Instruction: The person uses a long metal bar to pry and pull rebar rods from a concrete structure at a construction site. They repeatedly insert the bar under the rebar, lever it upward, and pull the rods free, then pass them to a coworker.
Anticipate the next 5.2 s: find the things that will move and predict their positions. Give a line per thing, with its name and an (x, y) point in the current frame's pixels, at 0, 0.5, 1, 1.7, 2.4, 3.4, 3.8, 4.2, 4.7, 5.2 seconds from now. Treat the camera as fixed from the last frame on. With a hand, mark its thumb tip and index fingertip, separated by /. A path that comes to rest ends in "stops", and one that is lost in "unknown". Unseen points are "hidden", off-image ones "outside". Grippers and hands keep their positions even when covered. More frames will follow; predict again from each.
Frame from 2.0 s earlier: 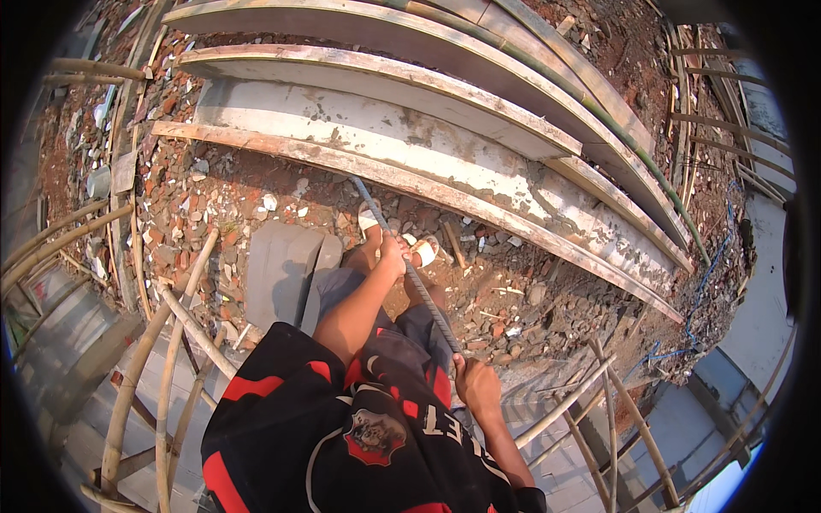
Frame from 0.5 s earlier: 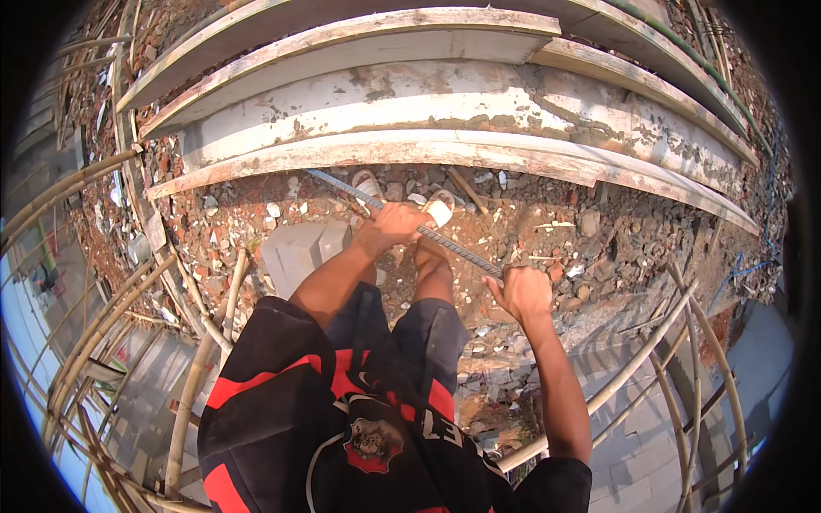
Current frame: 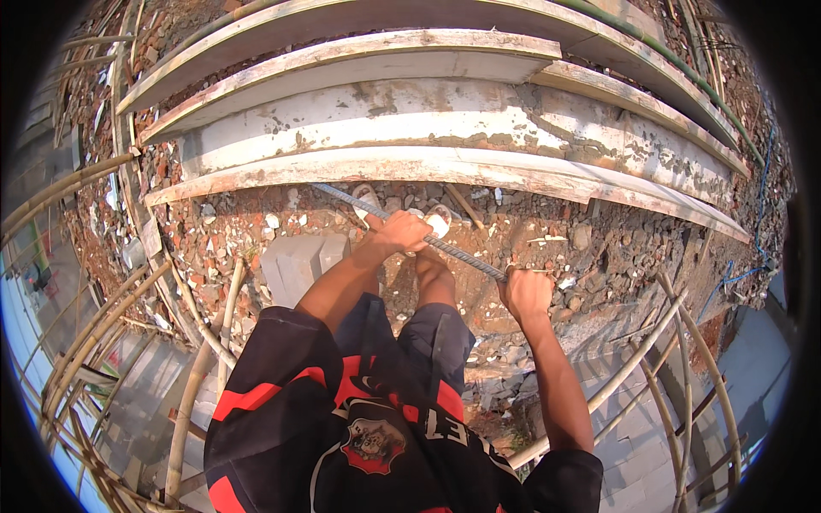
ribbed steel pry bar: (423, 237) (426, 218) (433, 212) (435, 212) (430, 217) (442, 233) (454, 231) (447, 233) (435, 222) (410, 246)
left hand: (423, 244)/(427, 233) (439, 230)/(433, 220) (439, 221)/(437, 212) (442, 219)/(438, 211) (439, 221)/(437, 214) (413, 233)/(415, 223) (353, 168)/(343, 145) (398, 155)/(398, 125) stops
right hand: (502, 278)/(515, 282) (519, 250)/(529, 252) (524, 238)/(526, 240) (518, 231)/(521, 230) (516, 235)/(516, 237) (491, 254)/(495, 251) (488, 251)/(492, 249) (485, 249)/(489, 248) (474, 234)/(478, 235) (453, 272)/(456, 268)

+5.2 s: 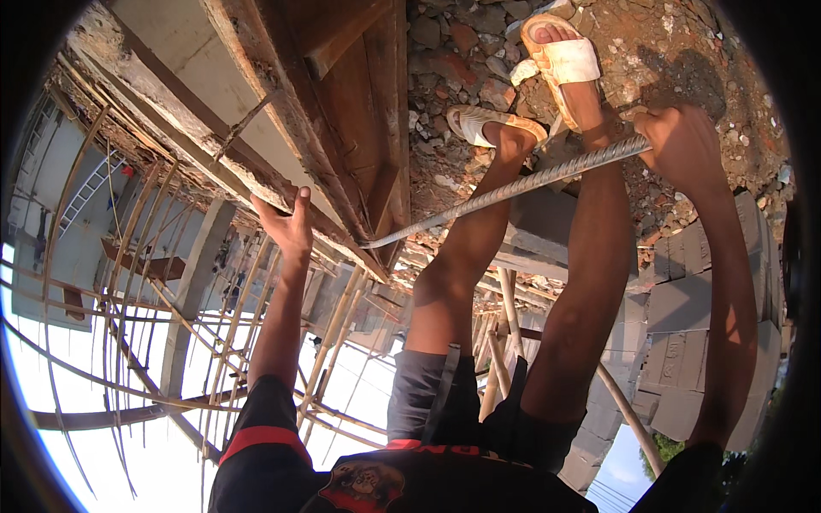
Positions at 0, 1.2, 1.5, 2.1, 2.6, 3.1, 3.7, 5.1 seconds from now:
ribbed steel pry bar: (516, 187) (456, 321) (434, 326) (393, 339) (363, 338) (359, 353) (379, 318) (403, 237)
left hand: (303, 188)/(266, 175) (395, 233)/(406, 237) (406, 236)/(409, 240) (408, 238)/(407, 244) (399, 200)/(397, 207) (380, 274)/(378, 275) (385, 295)/(393, 298) (393, 228)/(403, 213)
right hand: (651, 143)/(649, 129) (576, 479)/(589, 496) outside outside (314, 482)/(324, 483) (344, 490)/(343, 504) (383, 491)/outside (395, 300)/(501, 291)

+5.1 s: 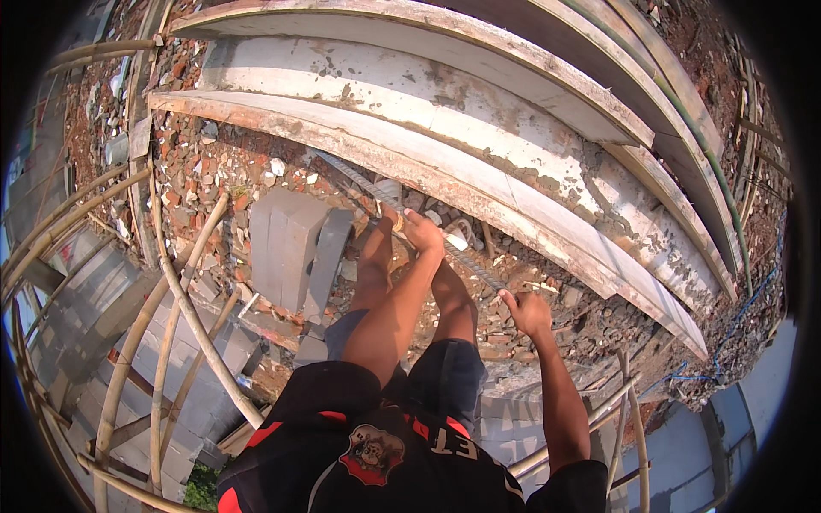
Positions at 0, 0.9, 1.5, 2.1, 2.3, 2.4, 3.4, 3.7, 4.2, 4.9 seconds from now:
ribbed steel pry bar: (418, 227) (349, 253) (359, 254) (383, 265) (387, 264) (396, 260) (426, 237) (431, 230) (427, 230) (375, 215)
left hand: (406, 209)/(425, 220) (343, 188)/(358, 200) (358, 211)/(375, 230) (374, 228)/(391, 245) (377, 226)/(394, 243) (384, 218)/(400, 237) (402, 206)/(421, 221) (406, 203)/(413, 209) (401, 206)/(410, 211) (369, 165)/(387, 170)
right hand: (500, 294)/(516, 310) (375, 387)/(381, 402) (392, 382)/(414, 390) (425, 374)/(442, 375) (437, 370)/(452, 369) (453, 362)/(467, 358) (502, 321)/(514, 317) (511, 304)/(524, 300) (504, 300)/(516, 298) (429, 354)/(461, 337)

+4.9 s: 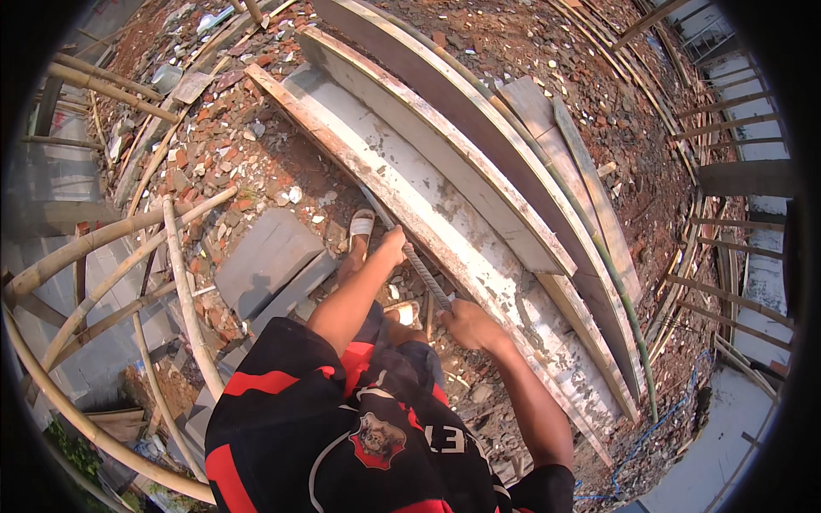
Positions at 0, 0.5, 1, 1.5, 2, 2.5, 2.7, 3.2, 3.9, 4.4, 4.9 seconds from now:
ribbed steel pry bar: (407, 249) (398, 226) (372, 181) (384, 211) (383, 243) (381, 272) (386, 271) (380, 273) (386, 239) (382, 207) (409, 185)
left hand: (397, 225)/(404, 234) (405, 225)/(410, 229) (384, 181)/(390, 190) (392, 207)/(394, 214) (380, 228)/(389, 244) (374, 247)/(380, 264) (379, 249)/(387, 268) (379, 258)/(384, 278) (382, 220)/(390, 229) (399, 206)/(403, 215) (426, 188)/(430, 206)
right hand: (443, 313)/(454, 317) (456, 251)/(471, 263) (412, 192)/(428, 207) (409, 245)/(422, 241) (411, 305)/(423, 329) (410, 343)/(419, 358) (422, 347)/(429, 358) (426, 353)/(427, 363) (428, 303)/(424, 315) (429, 263)/(441, 265) (466, 278)/(485, 288)

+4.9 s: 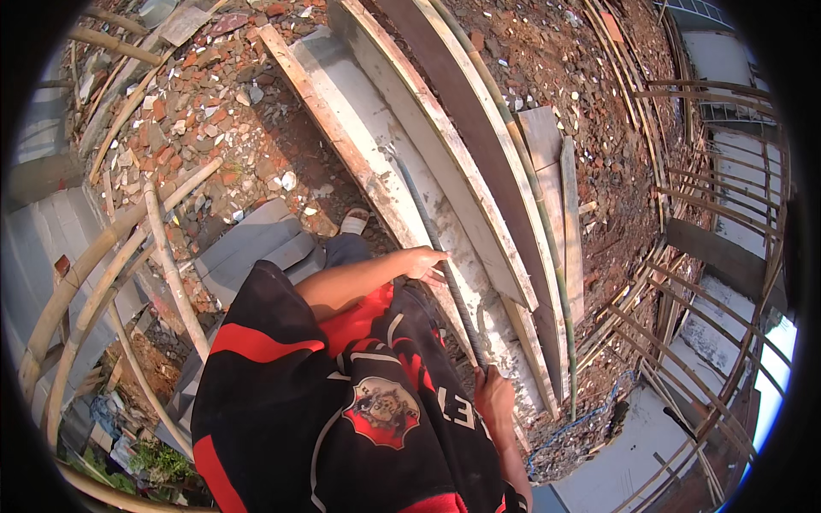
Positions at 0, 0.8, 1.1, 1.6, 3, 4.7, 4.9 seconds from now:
ribbed steel pry bar: (440, 256) (460, 272) (481, 265) (463, 265) (429, 287) (401, 259) (403, 272)
left hand: (451, 255)/(447, 264) (322, 213)/(321, 215) (379, 196)/(377, 190) (284, 213)/(287, 214) (313, 259)/(314, 260) (389, 232)/(394, 233) (395, 238)/(399, 241)
right hand: (480, 370)/(490, 376) (511, 353)/(523, 358) (554, 339)/(567, 344) (524, 312)/(525, 317) (494, 371)/(509, 362) (437, 359)/(449, 338) (416, 380)/(426, 374)

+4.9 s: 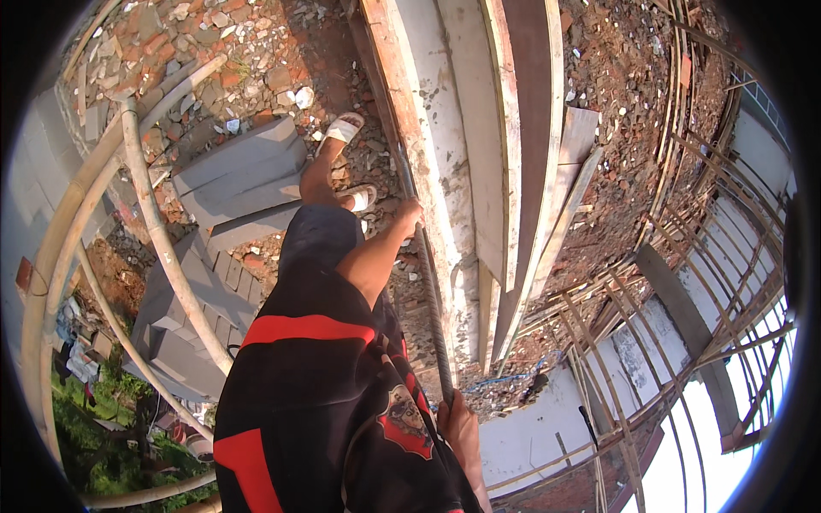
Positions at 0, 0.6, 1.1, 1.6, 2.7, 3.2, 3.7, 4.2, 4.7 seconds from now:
ribbed steel pry bar: (427, 263) (403, 262) (409, 273) (407, 272) (395, 260) (385, 255) (403, 270) (446, 272) (451, 255)
left hand: (413, 200)/(416, 204) (401, 204)/(405, 213) (402, 206)/(401, 215) (403, 225)/(406, 238) (392, 230)/(395, 245) (385, 228)/(386, 235) (392, 220)/(393, 233) (405, 212)/(416, 224) (414, 222)/(422, 200)
right hand: (441, 403)/(446, 395) (407, 385)/(399, 400) (419, 374)/(416, 386) (412, 362)/(411, 373) (401, 348)/(401, 355) (393, 336)/(394, 341) (412, 359)/(409, 370) (490, 354)/(493, 353) (466, 366)/(467, 377)

